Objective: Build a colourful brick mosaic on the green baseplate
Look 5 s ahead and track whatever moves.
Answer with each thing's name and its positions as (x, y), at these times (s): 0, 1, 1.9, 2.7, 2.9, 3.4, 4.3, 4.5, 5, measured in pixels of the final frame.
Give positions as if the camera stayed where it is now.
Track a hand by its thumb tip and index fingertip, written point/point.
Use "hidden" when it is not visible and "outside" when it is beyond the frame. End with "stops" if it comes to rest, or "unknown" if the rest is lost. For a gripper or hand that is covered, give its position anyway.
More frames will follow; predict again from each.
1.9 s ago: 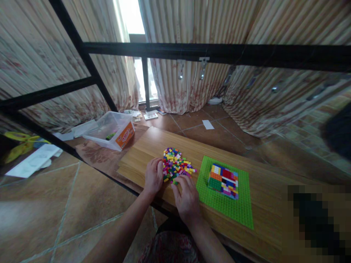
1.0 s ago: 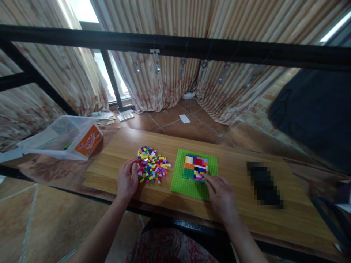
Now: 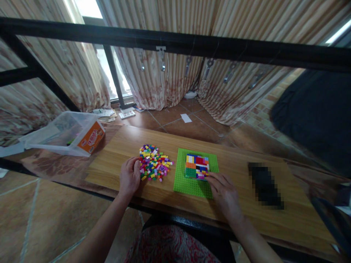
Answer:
green baseplate with brick mosaic: (196, 172) (196, 172) (202, 175) (213, 177) (212, 178) (208, 174) (197, 177) stops
left hand: (139, 162)/(141, 160) (139, 162)/(142, 160) (139, 162)/(142, 162) (136, 164)/(137, 160) (133, 177)/(132, 169) (174, 190)/(169, 170) (169, 171)/(166, 159) (168, 171)/(167, 160) (161, 167)/(160, 158)
right hand: (210, 182)/(203, 179) (206, 173)/(209, 170) (182, 168)/(202, 156) (208, 183)/(207, 168) (205, 185)/(207, 173) (194, 171)/(210, 156) (202, 191)/(197, 160) (203, 191)/(204, 162) (213, 174)/(219, 158)

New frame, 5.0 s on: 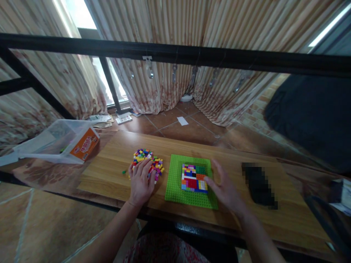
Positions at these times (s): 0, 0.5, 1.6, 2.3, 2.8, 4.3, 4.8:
left hand: (154, 172)/(154, 162) (154, 171)/(153, 163) (121, 164)/(122, 160) (143, 172)/(147, 175) (143, 170)/(145, 179) (136, 171)/(140, 170) (141, 160)/(141, 157)
right hand: (206, 177)/(212, 160) (182, 169)/(188, 157) (151, 159)/(148, 157) (144, 175)/(145, 173) (149, 171)/(149, 172) (145, 161)/(142, 161) (149, 162)/(148, 165)

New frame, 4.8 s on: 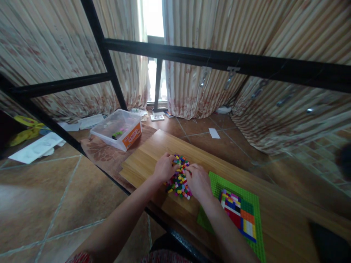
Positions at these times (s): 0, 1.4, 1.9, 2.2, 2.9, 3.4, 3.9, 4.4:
left hand: (178, 165)/(178, 162) (192, 177)/(190, 180) (187, 174)/(186, 174) (186, 174)/(183, 175) (174, 175)/(175, 176) (172, 175)/(174, 170) (172, 174)/(173, 171) (181, 173)/(184, 169)
right hand: (186, 170)/(183, 173) (189, 171)/(186, 173) (187, 172)/(185, 171) (186, 171)/(183, 171) (191, 177)/(188, 178) (182, 163)/(180, 164) (188, 164)/(185, 165) (184, 172)/(182, 170)

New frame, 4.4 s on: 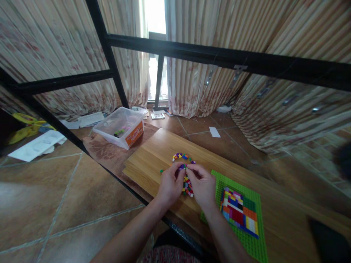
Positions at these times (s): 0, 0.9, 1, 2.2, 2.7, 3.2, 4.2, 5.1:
left hand: (185, 171)/(188, 167) (187, 181)/(188, 173) (187, 181)/(188, 173) (189, 174)/(185, 177) (190, 173)/(188, 176) (182, 165)/(186, 166) (190, 163)/(187, 165) (183, 172)/(182, 170)
right hand: (188, 170)/(186, 168) (186, 173)/(186, 177) (185, 173)/(185, 177) (185, 166)/(184, 172) (189, 165)/(186, 170) (190, 166)/(185, 166) (188, 161)/(187, 162) (188, 169)/(185, 169)

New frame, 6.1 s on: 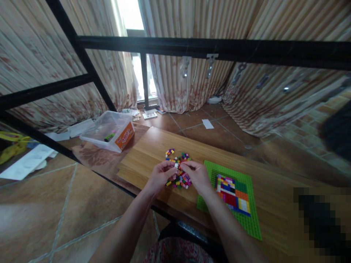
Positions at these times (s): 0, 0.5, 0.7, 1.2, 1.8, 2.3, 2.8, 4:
long yellow brick: hidden hidden hidden hidden hidden (207, 203) (251, 220) (239, 178)
left hand: (179, 168)/(177, 167) (171, 172)/(172, 168) (168, 184)/(167, 168) (174, 183)/(170, 166) (163, 181)/(161, 165) (170, 185)/(168, 166) (183, 181)/(182, 167) (239, 177)/(240, 182)
right hand: (181, 165)/(179, 166) (192, 165)/(187, 163) (198, 173)/(195, 169) (191, 173)/(187, 167) (172, 165)/(172, 166) (207, 206)/(208, 198) (254, 227)/(248, 216) (245, 180)/(237, 178)

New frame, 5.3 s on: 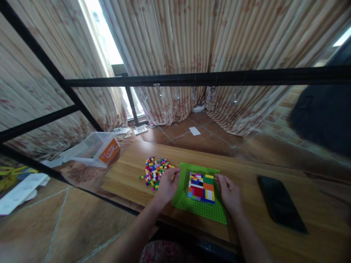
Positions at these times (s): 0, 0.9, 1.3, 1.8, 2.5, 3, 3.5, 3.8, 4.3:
left hand: (178, 173)/(182, 172) (171, 170)/(170, 170) (182, 173)/(183, 174) (210, 178)/(214, 180) (210, 177)/(213, 179) (207, 178)/(212, 177) (208, 176)/(211, 178) (205, 176)/(209, 175) (156, 170)/(159, 169)
right hand: (220, 177)/(214, 177) (217, 178)/(214, 177) (217, 177)/(213, 176) (217, 177)/(213, 175) (215, 177)/(212, 176) (214, 177)/(210, 177) (213, 177)/(210, 177) (216, 177)/(212, 178) (217, 178)/(213, 178)

